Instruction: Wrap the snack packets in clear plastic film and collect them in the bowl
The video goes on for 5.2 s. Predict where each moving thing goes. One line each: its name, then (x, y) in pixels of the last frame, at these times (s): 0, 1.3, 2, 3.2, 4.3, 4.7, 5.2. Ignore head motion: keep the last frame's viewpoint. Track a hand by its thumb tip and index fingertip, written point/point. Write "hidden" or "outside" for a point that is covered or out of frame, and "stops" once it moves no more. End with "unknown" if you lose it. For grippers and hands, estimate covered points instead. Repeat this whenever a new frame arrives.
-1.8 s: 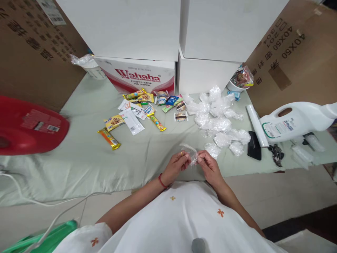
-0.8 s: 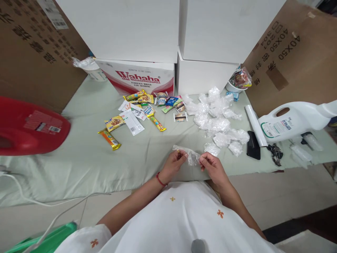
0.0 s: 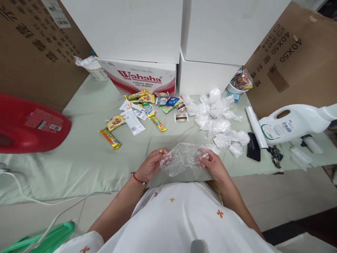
clear plastic film sheet: (183, 159) (169, 155) (182, 150) (171, 149) (172, 147) (169, 156) (176, 158)
left hand: (167, 155)/(166, 157) (195, 155)/(193, 158) (191, 151)/(187, 154) (152, 150)/(157, 165) (150, 150)/(150, 157) (139, 164)/(137, 173) (162, 150)/(165, 149)
right hand: (203, 155)/(202, 151) (202, 147)/(205, 143) (195, 150)/(195, 153) (187, 148)/(188, 149) (192, 150)/(195, 155) (198, 158)/(201, 163) (192, 150)/(194, 140)

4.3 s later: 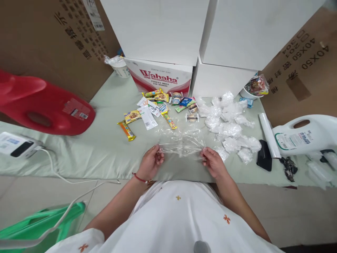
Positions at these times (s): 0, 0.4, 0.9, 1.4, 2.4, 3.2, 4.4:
clear plastic film sheet: (181, 144) (178, 153) (183, 156) (180, 153) (178, 155) stops
brown and white snack packet: (192, 117) (192, 117) (192, 117) (192, 117) (191, 106) (188, 115) (170, 152)
left hand: (161, 145)/(160, 152) (150, 157)/(148, 165) (172, 146)/(174, 146) (160, 152)/(161, 141) (158, 155)/(160, 144) stops
right hand: (202, 149)/(203, 155) (206, 158)/(208, 164) (201, 150)/(203, 141) (201, 138)/(203, 145) (194, 113)/(190, 107) (188, 123)/(189, 117) (172, 110)/(165, 101)

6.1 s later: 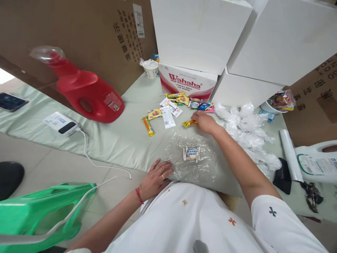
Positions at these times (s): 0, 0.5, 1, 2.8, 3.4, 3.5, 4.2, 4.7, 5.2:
clear plastic film sheet: (192, 157) (191, 157) (193, 151) (190, 152) (187, 152) (188, 151) (197, 154) (188, 151) (203, 148)
blue and white snack packet: (192, 153) (192, 153) (192, 153) (190, 152) (189, 152) (189, 152) (194, 151) (188, 151) (205, 148)
long yellow snack bar: (190, 123) (196, 119) stops
left hand: (169, 179)/(175, 170) (168, 170)/(171, 170) (173, 148)/(173, 149) (178, 143)/(170, 134) (175, 151)/(175, 152) (182, 151)/(182, 151) (189, 155)/(195, 153) (174, 147)/(179, 149) (195, 148)/(193, 144)
right hand: (196, 124)/(191, 120) (210, 185)/(207, 177) (219, 156)/(217, 158) (199, 162)/(187, 159) (194, 159)/(190, 148) (192, 158)/(188, 148) (206, 153)/(209, 158) (183, 157)/(186, 149) (204, 151)/(203, 144)

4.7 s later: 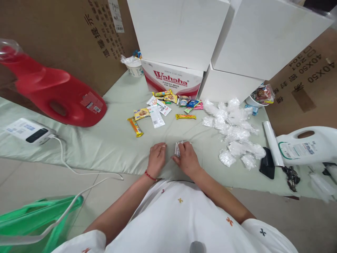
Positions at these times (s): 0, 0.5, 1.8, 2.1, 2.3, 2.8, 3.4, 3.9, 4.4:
clear plastic film sheet: (180, 149) (194, 145) hidden (251, 107) stops
blue and white snack packet: (179, 149) (195, 145) hidden hidden hidden hidden hidden hidden hidden
left hand: (165, 147)/(170, 148) (185, 145)/(184, 141) (179, 150)/(179, 145) (179, 149)/(180, 146) (179, 149)/(180, 145) (179, 149)/(180, 146) (178, 146)/(178, 145) (179, 148)/(180, 149) (179, 148)/(180, 149)
right hand: (175, 155)/(177, 147) (195, 148)/(193, 141) unknown

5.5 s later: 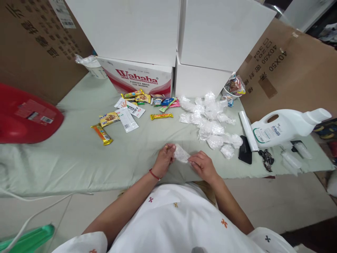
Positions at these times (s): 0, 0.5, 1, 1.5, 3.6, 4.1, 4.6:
clear plastic film sheet: (181, 153) (181, 153) (182, 154) (182, 157) (175, 154) (168, 159) (155, 158)
left hand: (176, 145)/(173, 149) (179, 156)/(175, 160) (180, 157)/(178, 163) (163, 151)/(163, 151) (152, 133)/(143, 127) (141, 163)/(146, 155) (155, 144)/(160, 135)
right hand: (193, 162)/(188, 160) (197, 156)/(196, 156) (197, 155)/(190, 150) (208, 152)/(208, 152) (201, 151)/(200, 154) (197, 134)/(197, 135) (170, 119)/(169, 119)

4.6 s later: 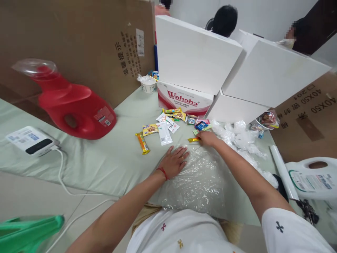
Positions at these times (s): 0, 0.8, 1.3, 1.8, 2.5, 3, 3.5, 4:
long yellow snack bar: (195, 139) (203, 149) (199, 158) (194, 168) stops
light green snack packet: (197, 131) (198, 150) (193, 173) stops
orange and gold snack bar: (142, 143) (142, 143) (142, 143) (159, 145) (195, 165) stops
long yellow snack bar: (172, 110) (172, 110) (172, 110) (172, 110) (172, 110) (168, 112) (199, 151) (192, 162)
right hand: (200, 140)/(198, 138) (204, 153)/(206, 152) (161, 148)/(165, 147) (169, 152)/(165, 146) (201, 150)/(198, 150) (175, 112)/(172, 110) (203, 156)/(201, 151) (202, 170)/(198, 163)

